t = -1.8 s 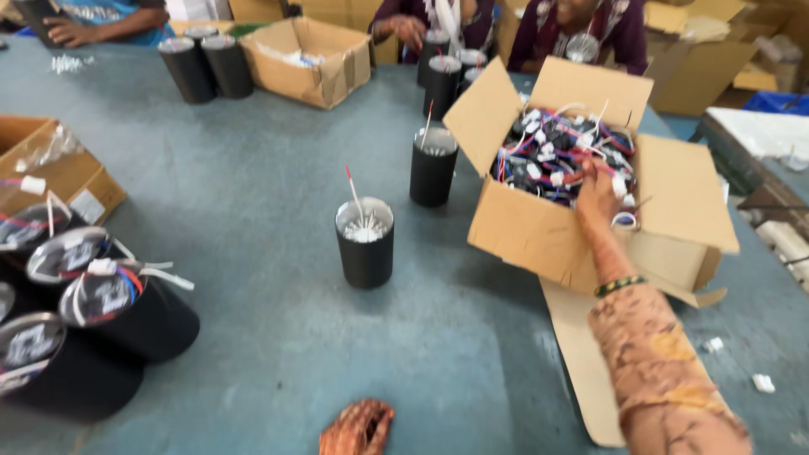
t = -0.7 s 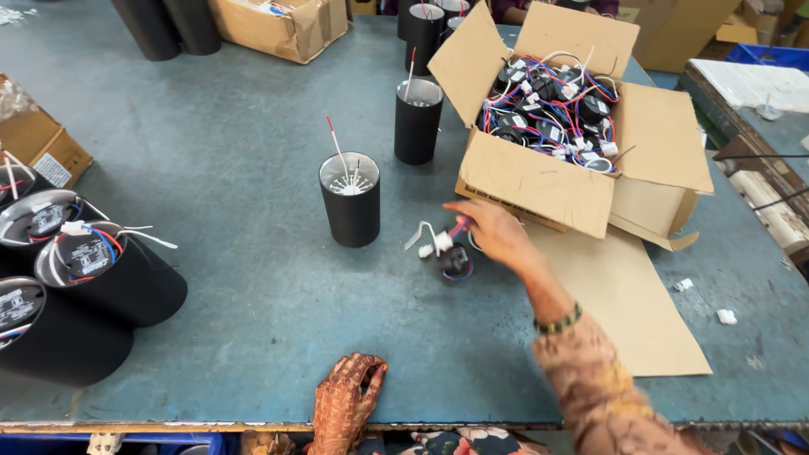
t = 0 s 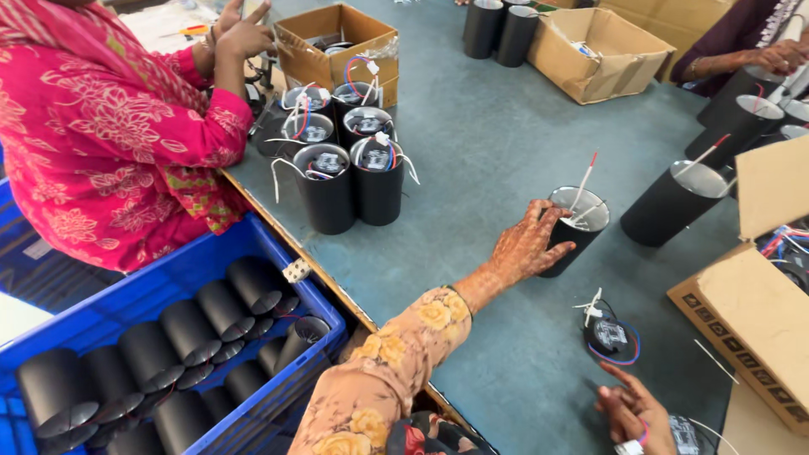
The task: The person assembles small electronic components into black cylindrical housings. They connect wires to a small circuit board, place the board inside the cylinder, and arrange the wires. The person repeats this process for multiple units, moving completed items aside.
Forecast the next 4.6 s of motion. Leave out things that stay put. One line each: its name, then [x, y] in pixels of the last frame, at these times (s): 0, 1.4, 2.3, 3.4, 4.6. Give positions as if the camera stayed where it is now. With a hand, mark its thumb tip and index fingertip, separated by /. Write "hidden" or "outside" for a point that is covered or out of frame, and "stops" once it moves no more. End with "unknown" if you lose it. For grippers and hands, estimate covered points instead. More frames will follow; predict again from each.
black cylindrical housing: [568, 233] [505, 306] stops
round black driver with wires: [683, 437] [659, 445] hidden [593, 425] [587, 426]
left hand: [578, 245]/[572, 209] [525, 399]/[536, 379] [512, 383]/[519, 376] [511, 304]/[511, 294] [547, 333]/[545, 324]
right hand: [594, 378]/[595, 355] [575, 383]/[572, 378] [557, 412]/[566, 383] [628, 356]/[601, 341] [558, 353]/[568, 343]

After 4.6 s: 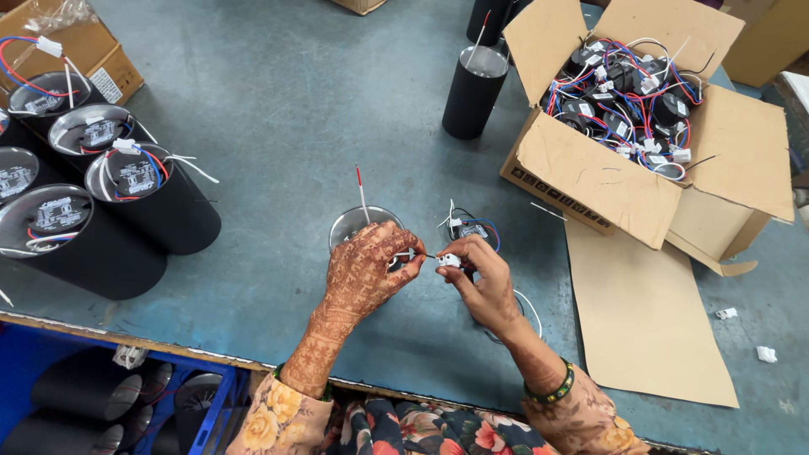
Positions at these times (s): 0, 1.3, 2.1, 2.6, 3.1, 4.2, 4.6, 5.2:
round black driver with wires: [485, 317] [480, 318] [481, 310] [479, 311] [479, 312] [480, 303] [479, 306] [490, 286]
left hand: [421, 260]/[416, 253] [374, 193]/[357, 176] [408, 237]/[406, 229] [408, 243]/[406, 232] [408, 248]/[405, 236] [389, 227]/[378, 209] [433, 318]/[425, 318] [461, 318]/[454, 311]
right hand: [439, 270]/[443, 256] [450, 267]/[448, 257] [431, 245]/[431, 232] [423, 247]/[429, 234] [421, 249]/[424, 236] [531, 264]/[532, 253] [473, 326]/[480, 279] [472, 301]/[477, 256]

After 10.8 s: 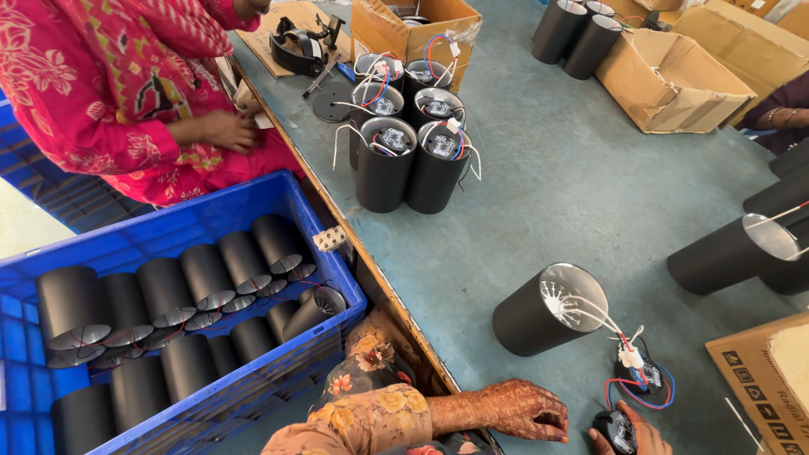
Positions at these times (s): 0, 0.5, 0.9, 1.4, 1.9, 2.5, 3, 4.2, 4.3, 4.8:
round black driver with wires: [617, 432] [616, 433] [616, 432] [616, 434] [615, 434] [615, 436] [614, 436] [631, 448] [653, 452] [621, 442]
right hand: [579, 418]/[619, 387] [577, 422]/[618, 388] [578, 422]/[618, 388] [579, 424]/[618, 390] [581, 426]/[618, 389] [581, 427]/[618, 392] [581, 429]/[619, 394] [611, 444]/[646, 410] outside/[663, 416] outside/[611, 407]

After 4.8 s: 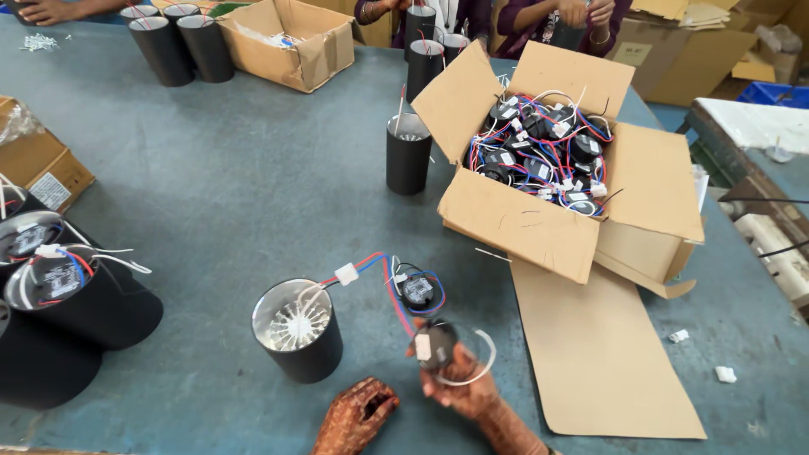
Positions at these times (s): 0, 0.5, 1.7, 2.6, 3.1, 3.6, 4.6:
round black driver with wires: [436, 345] [416, 369] [397, 387] [409, 370] [389, 393] [369, 381] [408, 400]
left hand: [393, 397]/[388, 394] [393, 394]/[388, 390] [388, 389]/[388, 375] [413, 401]/[402, 352] [398, 417]/[389, 376] [371, 398]/[369, 352] [391, 396]/[386, 385]
right hand: [464, 346]/[419, 324] [427, 391]/[397, 344] [399, 425]/[382, 357] [422, 375]/[406, 333] [410, 411]/[389, 364] [403, 395]/[385, 380] [402, 376]/[393, 360]

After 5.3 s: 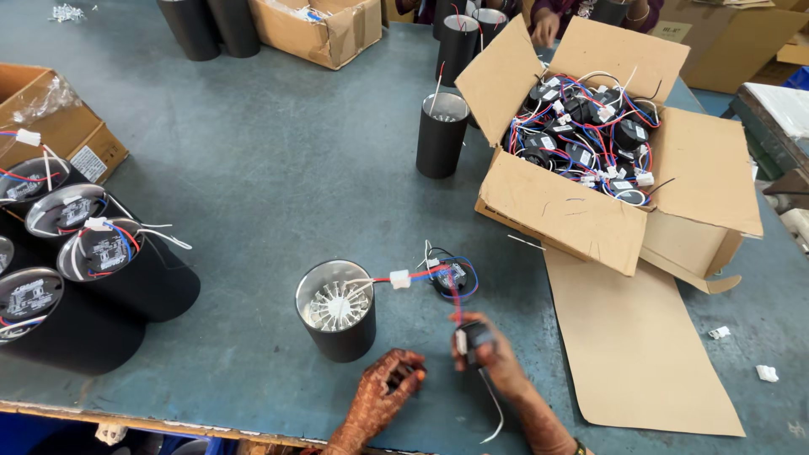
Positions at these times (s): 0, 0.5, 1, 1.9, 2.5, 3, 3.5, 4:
round black driver with wires: [474, 344] [501, 430] [527, 356] [435, 410] [438, 384] [449, 363] [414, 387] [425, 348]
left hand: [423, 378]/[424, 364] [486, 402]/[487, 355] [462, 364]/[450, 350] [444, 395]/[445, 375] [453, 365]/[450, 348] [428, 333]/[445, 310] [412, 324]/[422, 307] [408, 322]/[421, 301]
right hand: [486, 356]/[454, 322] outside/[480, 384] [492, 376]/[533, 323] [442, 364]/[421, 350] [470, 383]/[433, 337] [456, 403]/[458, 332] [435, 427]/[419, 345] [419, 399]/[443, 306]

